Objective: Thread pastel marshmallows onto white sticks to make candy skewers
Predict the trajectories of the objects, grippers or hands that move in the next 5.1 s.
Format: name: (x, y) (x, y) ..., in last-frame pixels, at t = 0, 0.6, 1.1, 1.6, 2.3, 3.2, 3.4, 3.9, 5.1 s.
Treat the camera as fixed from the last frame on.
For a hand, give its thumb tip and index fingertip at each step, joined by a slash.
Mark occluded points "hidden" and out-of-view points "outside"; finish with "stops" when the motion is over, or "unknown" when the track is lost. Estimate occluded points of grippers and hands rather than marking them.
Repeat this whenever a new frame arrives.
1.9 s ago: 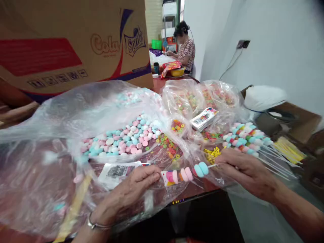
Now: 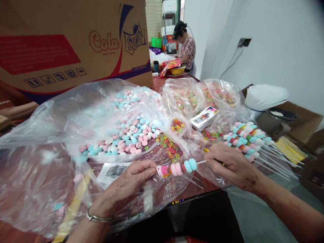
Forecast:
pastel marshmallow skewer: (178, 169) (179, 174) (190, 181) (183, 180) (192, 188) (178, 205) (171, 198) (166, 191) (168, 186)
clear printed candy wrapper: (160, 171) (166, 177) (178, 190) (171, 185) hidden (163, 216) (160, 207) (155, 196) (162, 192)
left hand: (159, 169)/(156, 176) (177, 181)/(176, 182) (193, 206)/(187, 196) (189, 202)/(184, 189) (213, 209)/(202, 181) (175, 235)/(171, 219) (174, 219)/(170, 206) (165, 200)/(163, 189) (182, 205)/(176, 169)
right hand: (210, 159)/(210, 168) (208, 160)/(209, 168) (215, 156)/(215, 164) (212, 160)/(213, 169) (208, 171)/(214, 180) (204, 179)/(211, 188) (199, 176)/(206, 186) (198, 175)/(203, 185) (196, 168)/(197, 177)

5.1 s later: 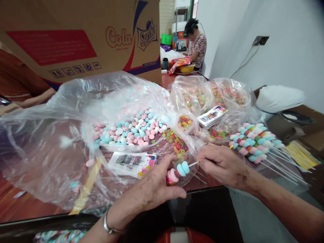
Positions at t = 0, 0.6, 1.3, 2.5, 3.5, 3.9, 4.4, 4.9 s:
pastel marshmallow skewer: (174, 175) (172, 173) (174, 183) (175, 176) (174, 183) (176, 190) (174, 178) (174, 175)
clear printed candy wrapper: (168, 180) (163, 178) (166, 186) (167, 180) (168, 187) (172, 193) (169, 180) (169, 178)
left hand: (186, 192)/(181, 161) (173, 184)/(171, 177) (177, 207)/(172, 190) (175, 183)/(177, 175) (179, 212)/(174, 200) (188, 221)/(179, 201) (181, 193)/(176, 184) (179, 187)/(176, 178)
right hand: (201, 161)/(202, 169) (203, 160)/(203, 169) (203, 171)/(199, 174) (204, 164)/(208, 174) (197, 165)/(200, 172) (193, 173)/(196, 179) (196, 162)/(201, 172) (194, 161)/(198, 169)

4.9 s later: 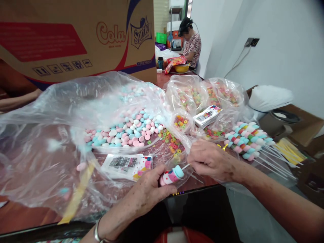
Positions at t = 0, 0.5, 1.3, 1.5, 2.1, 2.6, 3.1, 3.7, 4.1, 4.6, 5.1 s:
pastel marshmallow skewer: (170, 177) (172, 182) (164, 178) (168, 183) (163, 201) (160, 193) (166, 191) (172, 188) (167, 186) (175, 187) (168, 196)
clear printed candy wrapper: (165, 180) (169, 183) (163, 184) (168, 187) (160, 207) (157, 199) (181, 181) (170, 191) (165, 192) (173, 194) (164, 201)
left hand: (175, 188)/(173, 180) (181, 192)/(177, 185) (168, 153)/(170, 165) (170, 154)/(170, 163) (174, 178)/(181, 193) (175, 174)/(173, 189) (183, 186)/(182, 189) (181, 174)/(176, 184) (178, 168)/(173, 178) (182, 165)/(179, 170) (186, 178)/(182, 180)
right hand: (191, 162)/(195, 170) (182, 179)/(188, 181) (168, 168)/(169, 143) (168, 164)/(170, 166) (175, 178)/(175, 182) (181, 171)/(174, 166) (184, 186)/(188, 187) (223, 145)/(223, 147) (233, 139)/(232, 142) (186, 167)/(187, 178) (186, 187)/(182, 187)

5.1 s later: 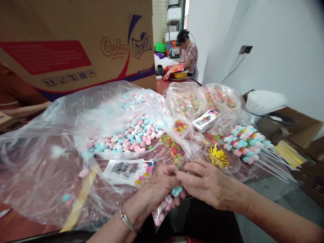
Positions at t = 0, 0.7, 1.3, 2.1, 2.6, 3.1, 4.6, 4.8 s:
pastel marshmallow skewer: (170, 200) (168, 211) (180, 155) (176, 195) (88, 197) hidden hidden hidden
clear printed candy wrapper: (166, 205) (162, 215) (178, 158) (177, 209) (85, 188) hidden hidden hidden
gold twist tie: hidden hidden (175, 154) (172, 170) hidden hidden hidden hidden
clear printed candy wrapper: hidden hidden hidden hidden hidden (127, 174) (167, 171) (171, 172)
left hand: (187, 182)/(184, 184) (185, 202)/(189, 203) (175, 164)/(180, 162) (138, 159)/(173, 171) (109, 192)/(106, 184) unknown
right hand: (187, 191)/(183, 191) (190, 196)/(182, 195) (182, 160)/(177, 162) (176, 168)/(175, 174) (148, 214)/(151, 222) (159, 203)/(163, 213) (176, 165)/(183, 176) (177, 164)/(188, 176)

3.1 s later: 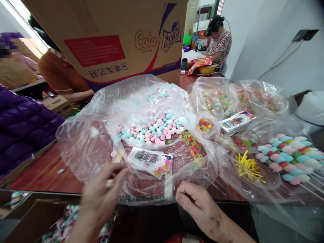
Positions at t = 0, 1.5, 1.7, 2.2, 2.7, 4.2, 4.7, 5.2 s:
clear printed candy wrapper: (150, 161) (190, 167) (195, 169) (201, 168) (186, 163) (187, 164) (188, 167) (185, 166)
pastel marshmallow skewer: hidden hidden hidden hidden hidden (221, 163) (218, 164) (212, 166)
right hand: (179, 195)/(182, 206) (199, 162)/(206, 176) (200, 162)/(211, 177) (207, 183)/(209, 159) (319, 178)/(313, 177) (269, 174)/(250, 165) (260, 169)/(244, 164) (251, 169)/(239, 167)

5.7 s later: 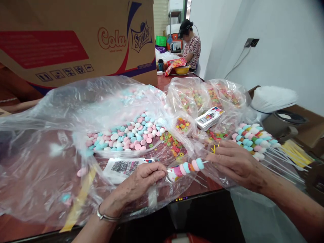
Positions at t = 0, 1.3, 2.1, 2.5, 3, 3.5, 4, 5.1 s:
clear printed candy wrapper: (168, 175) (174, 200) (173, 190) (175, 193) (173, 211) (166, 217) (191, 187) (171, 199)
pastel marshmallow skewer: (186, 168) (181, 193) (175, 183) (177, 188) (175, 201) (170, 210) hidden (174, 193)
left hand: (165, 173)/(166, 181) (195, 220)/(187, 202) (178, 165)/(179, 179) (177, 169)/(177, 178) (180, 180)/(191, 196) (185, 189)/(182, 206) (190, 192)/(190, 201) (184, 178)/(179, 188)
right hand: (215, 163)/(206, 163) (198, 181)/(197, 184) (185, 179)/(185, 141) (181, 173)/(182, 174) (184, 178)/(183, 186) (190, 198)/(176, 184) (201, 180)/(203, 185) (225, 145)/(219, 146)

